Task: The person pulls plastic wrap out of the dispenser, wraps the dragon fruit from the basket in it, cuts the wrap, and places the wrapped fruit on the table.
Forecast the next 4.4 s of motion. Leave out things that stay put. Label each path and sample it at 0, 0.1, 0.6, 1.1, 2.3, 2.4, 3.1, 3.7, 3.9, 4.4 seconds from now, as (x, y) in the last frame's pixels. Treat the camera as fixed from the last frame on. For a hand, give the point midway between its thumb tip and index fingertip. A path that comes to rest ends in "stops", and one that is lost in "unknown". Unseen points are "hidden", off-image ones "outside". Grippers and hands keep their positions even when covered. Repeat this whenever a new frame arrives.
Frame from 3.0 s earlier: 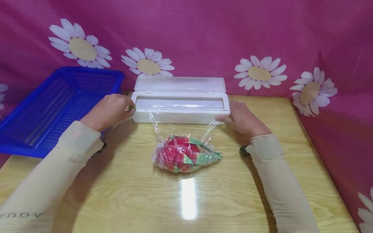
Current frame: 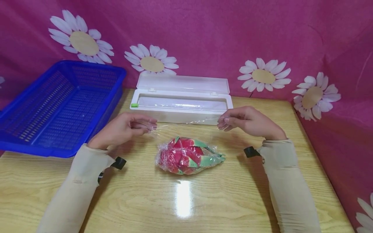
clear plastic wrap sheet: (187, 140) (187, 140) (188, 142) (188, 144) (188, 150) (188, 150) (186, 153) stops
left hand: (156, 126) (156, 126) (157, 130) (157, 131) (164, 147) (164, 148) (174, 145) (171, 148) (171, 148) (171, 144)
right hand: (223, 123) (223, 122) (224, 126) (227, 127) (223, 143) (222, 145) (217, 157) (213, 160) (211, 157) (216, 159)

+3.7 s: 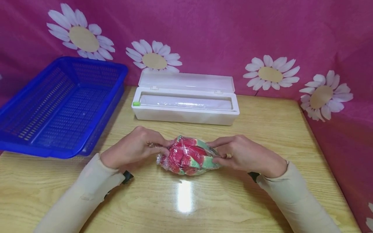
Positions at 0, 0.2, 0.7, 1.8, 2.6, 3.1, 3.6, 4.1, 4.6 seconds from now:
left hand: (174, 148) (174, 149) (175, 145) (177, 141) (178, 140) (174, 146) (178, 157) (176, 160) (180, 153)
right hand: (218, 161) (215, 158) (220, 161) (212, 147) (209, 149) (210, 151) (208, 154) stops

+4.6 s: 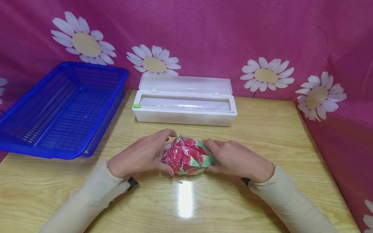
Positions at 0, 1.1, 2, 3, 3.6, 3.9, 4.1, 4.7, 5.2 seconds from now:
left hand: (179, 153) (179, 152) (177, 152) (169, 156) stops
right hand: (206, 156) (207, 156) (207, 155) (214, 160) stops

